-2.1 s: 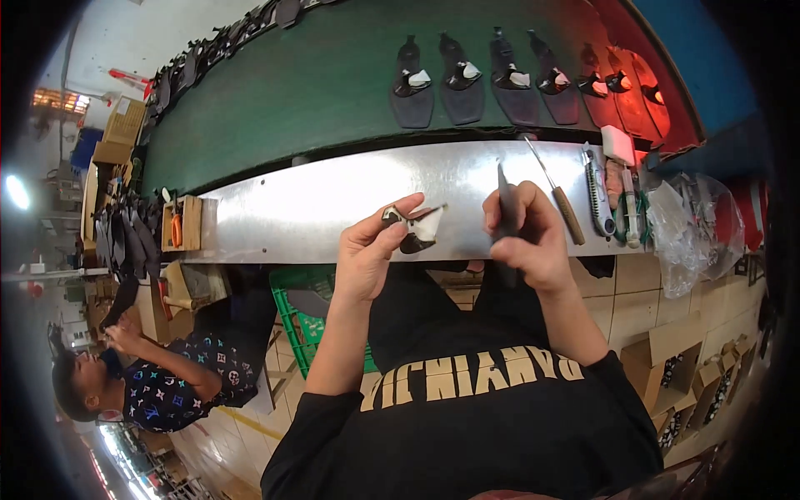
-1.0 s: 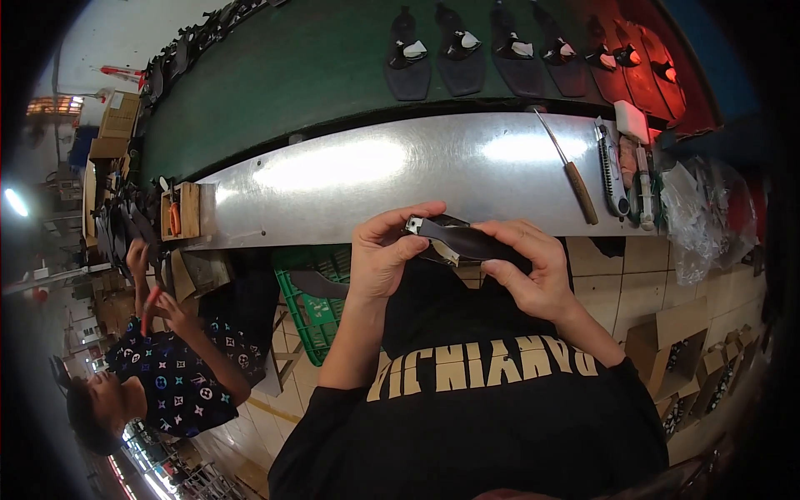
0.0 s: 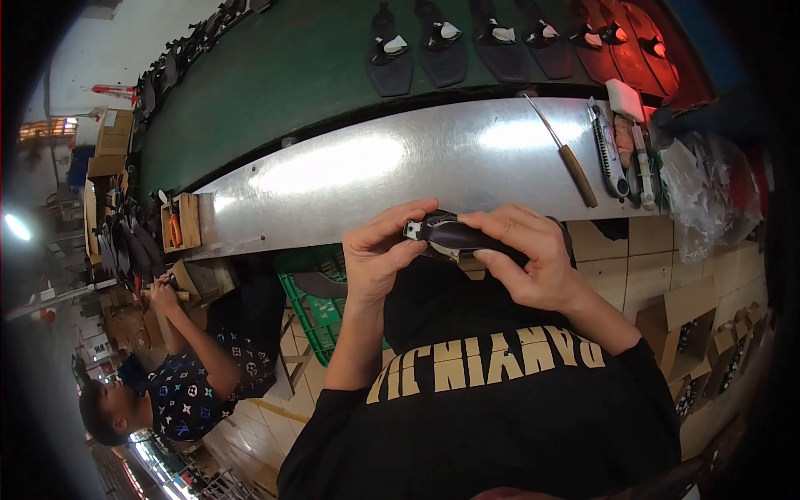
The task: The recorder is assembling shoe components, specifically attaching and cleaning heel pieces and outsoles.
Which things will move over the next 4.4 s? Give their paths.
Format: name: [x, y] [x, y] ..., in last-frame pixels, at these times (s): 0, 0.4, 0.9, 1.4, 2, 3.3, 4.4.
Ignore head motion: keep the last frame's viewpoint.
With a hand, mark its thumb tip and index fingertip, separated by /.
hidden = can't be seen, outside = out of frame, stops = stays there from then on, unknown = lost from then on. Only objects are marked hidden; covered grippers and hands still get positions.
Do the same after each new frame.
black outsole: [488, 240] [514, 241] [509, 240] [520, 241] [512, 245] [430, 153] [481, 180]
glossy black heel piece: [429, 234] [438, 240] [445, 234] [445, 241] [444, 243] [353, 234] [414, 248]
wooden-handled awl: [566, 154] [566, 154] [566, 154] [566, 154] [566, 154] [561, 146] [457, 252]
left hand: [420, 247]/[418, 212] [419, 258]/[425, 223] [430, 243]/[441, 207] [434, 248]/[441, 209] [429, 243]/[444, 212] [344, 215]/[352, 197] [365, 218]/[414, 224]
right hand: [486, 253]/[470, 217] [482, 260]/[467, 223] [479, 249]/[470, 221] [479, 266]/[468, 249] [472, 274]/[470, 257] [550, 144]/[552, 118] [459, 258]/[440, 240]

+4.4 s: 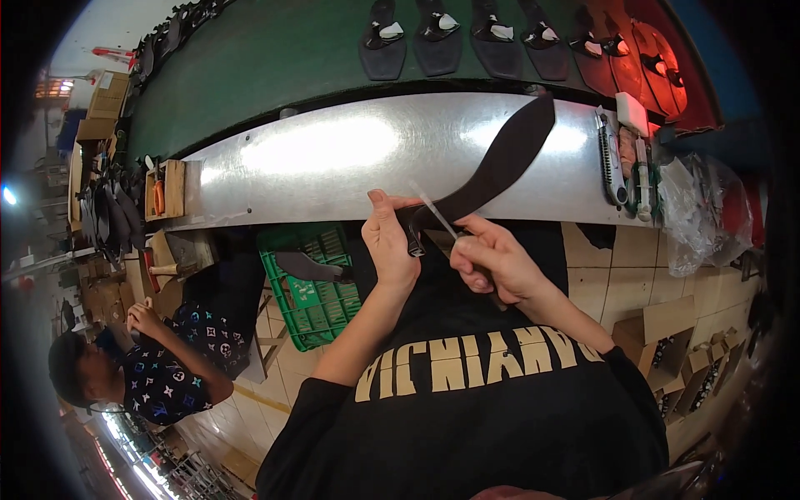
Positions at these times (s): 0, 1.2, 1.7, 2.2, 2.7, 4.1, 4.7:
black outsole: [498, 165] [280, 129] [254, 133] hidden hidden hidden hidden
glossy black heel piece: [414, 230] [288, 179] hidden hidden hidden hidden hidden
wooden-handled awl: [458, 239] [462, 208] [473, 212] [460, 217] [440, 245] [449, 267] [444, 256]
black outsole with attached heel: [311, 269] [311, 269] [309, 264] [277, 280] [376, 294] [402, 308] [403, 308]
left hand: [367, 193]/[416, 206] [241, 190]/[272, 173] [344, 270]/[333, 276] [268, 318]/[255, 301] [375, 236]/[378, 212] [408, 243]/[417, 227] [413, 246]/[421, 228]
right hand: [459, 244]/[440, 225] [467, 213]/[460, 219] [477, 217]/[471, 222] [468, 222]/[454, 212] [448, 242]/[421, 206] [446, 262]/[421, 222] [441, 260]/[421, 218]

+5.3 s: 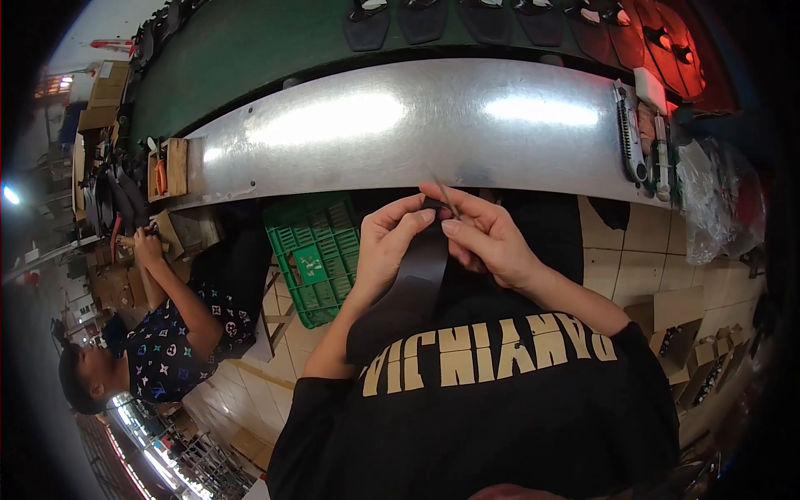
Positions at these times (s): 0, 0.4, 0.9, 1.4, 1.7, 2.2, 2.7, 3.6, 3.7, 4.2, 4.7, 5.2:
wooden-handled awl: [462, 225] [464, 209] [464, 209] [570, 113] [590, 120] [590, 135] stops
black outsole with attached heel: [412, 281] [420, 276] [426, 278] [260, 153] [243, 134] stops
black outsole: [366, 18] [366, 18] [366, 18] [366, 18] [366, 18] [356, 13] [518, 118] [493, 199] [493, 199] [493, 199] [493, 200] [502, 210]
glossy black heel piece: [369, 5] [369, 5] [369, 5] [369, 5] [369, 5] [356, 5] [451, 135] [432, 182] [432, 182] [433, 181] [431, 183] [440, 192]
left hand: [424, 213]/[440, 202] [412, 206]/[426, 193] [427, 222]/[430, 198] [182, 196]/[163, 190] [252, 179]/[229, 176] [356, 16]/[341, 5] [430, 151]/[434, 124] [426, 196]/[422, 155] [425, 195]/[423, 156] [425, 196]/[424, 155] [426, 199]/[424, 159] [425, 209]/[428, 174]
right hand: [448, 229]/[428, 190] [445, 211]/[430, 182] [449, 216]/[428, 188] [570, 126]/[559, 98] [592, 127]/[587, 105] [592, 124]/[594, 93] [525, 115]/[504, 91] [493, 226]/[483, 176] [493, 226]/[482, 175] [492, 227]/[481, 176] [488, 222]/[477, 175] [488, 227]/[476, 182]

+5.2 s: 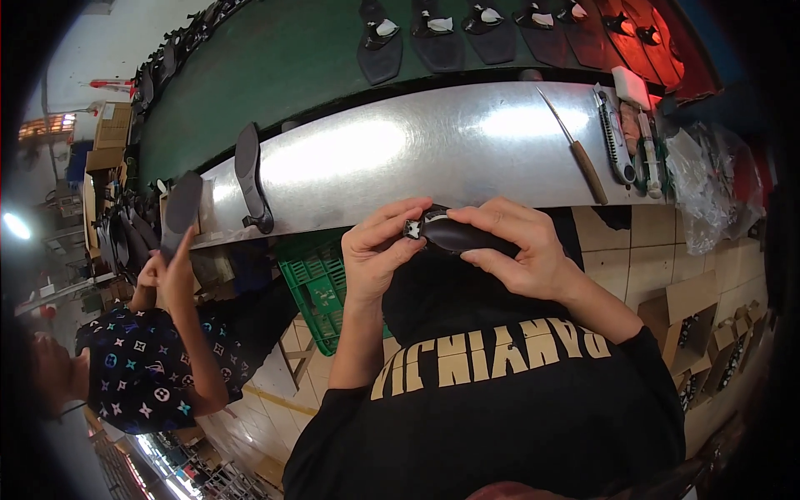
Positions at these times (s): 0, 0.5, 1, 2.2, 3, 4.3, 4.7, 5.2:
wooden-handled awl: [575, 147] [575, 147] [575, 147] [575, 147] [575, 147] [461, 239] [460, 231] [446, 214]
black outsole: [485, 237] [506, 244] [497, 239] [496, 244] [513, 264] [473, 143] [474, 161] [368, 97]
glossy black heel piece: [426, 229] [441, 237] [441, 229] [441, 246] [450, 266] [415, 214] [391, 225] [396, 207]
left hand: [418, 243]/[417, 211] [421, 248]/[434, 219] [425, 238]/[435, 203] [422, 228]/[444, 220] [448, 252]/[451, 247] [378, 180]/[417, 182] [329, 198]/[399, 202] [347, 176]/[396, 172]
right hand: [476, 253]/[458, 215] [470, 253]/[454, 215] [470, 252]/[461, 238] [470, 248]/[478, 233] [472, 253]/[474, 253] [461, 241]/[450, 202] [462, 235]/[450, 232] [449, 219]/[446, 216]

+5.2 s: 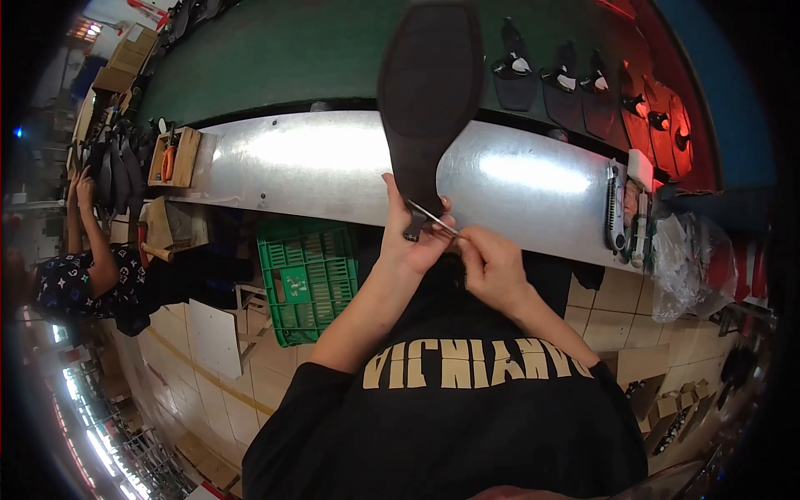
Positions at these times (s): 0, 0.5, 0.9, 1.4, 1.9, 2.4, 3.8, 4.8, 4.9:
wooden-handled awl: [465, 240] [560, 176] [587, 201] stops
black outsole: [425, 110] [318, 137] stops
glossy black heel piece: [419, 220] [291, 194] stops
black outsole: [415, 65] [415, 65] [415, 65] [446, 159] [504, 234] [504, 244] [519, 261] stops
glossy black heel piece: [421, 51] [421, 51] [421, 51] [455, 122] [463, 221] [462, 221] [470, 241] [466, 234] [465, 235]
left hand: [379, 177]/[427, 188] [249, 191]/[249, 187] [407, 58]/[381, 40] [441, 134]/[441, 110] [455, 220]/[461, 190] [455, 224]/[461, 194] [448, 249]/[468, 222] [455, 242]/[472, 211] [454, 241]/[471, 211]
right hand: [464, 244]/[463, 242] [560, 190]/[558, 172] [586, 206]/[592, 179] [549, 193]/[532, 169] [512, 263]/[528, 242] [513, 265]/[521, 225] [501, 267]/[505, 230] [495, 260]/[495, 250] [492, 268]/[490, 252]

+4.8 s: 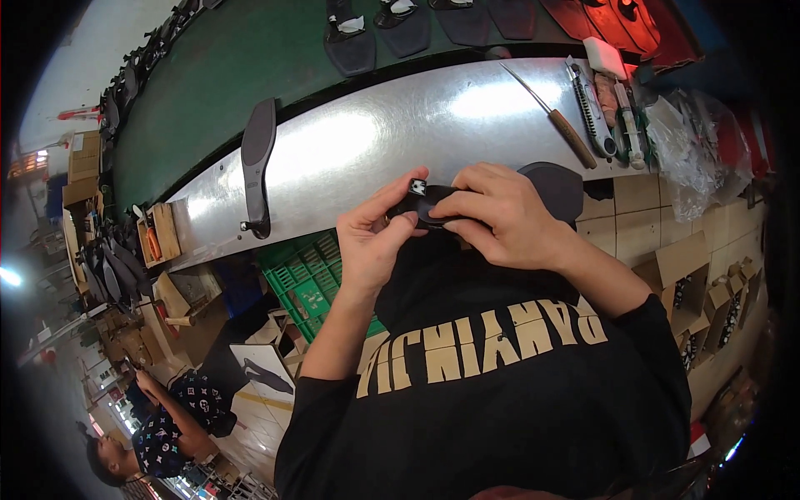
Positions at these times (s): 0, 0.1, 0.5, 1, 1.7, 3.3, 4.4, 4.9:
wooden-handled awl: [555, 117] [555, 117] [555, 117] [555, 117] [555, 117] [437, 243] [415, 249] [428, 214]
black outsole: [494, 204] [493, 208] [489, 206] [500, 208] [497, 220] [434, 135] [307, 137] [376, 133]
glossy black heel piece: [419, 204] [419, 205] [419, 202] [425, 216] [425, 232] [384, 222] [372, 219] [406, 188]
left hand: [411, 216]/[415, 177] [411, 215]/[415, 177] [409, 211]/[415, 175] [404, 203]/[424, 189] [425, 216]/[433, 209] [331, 198]/[382, 195] [329, 183]/[355, 199] [357, 167]/[399, 150]
right hand: [459, 221]/[452, 211] [458, 231]/[448, 216] [449, 239]/[449, 218] [459, 221]/[467, 210] [452, 223]/[463, 212] [434, 243]/[415, 208] [418, 251]/[417, 249] [428, 215]/[413, 170]

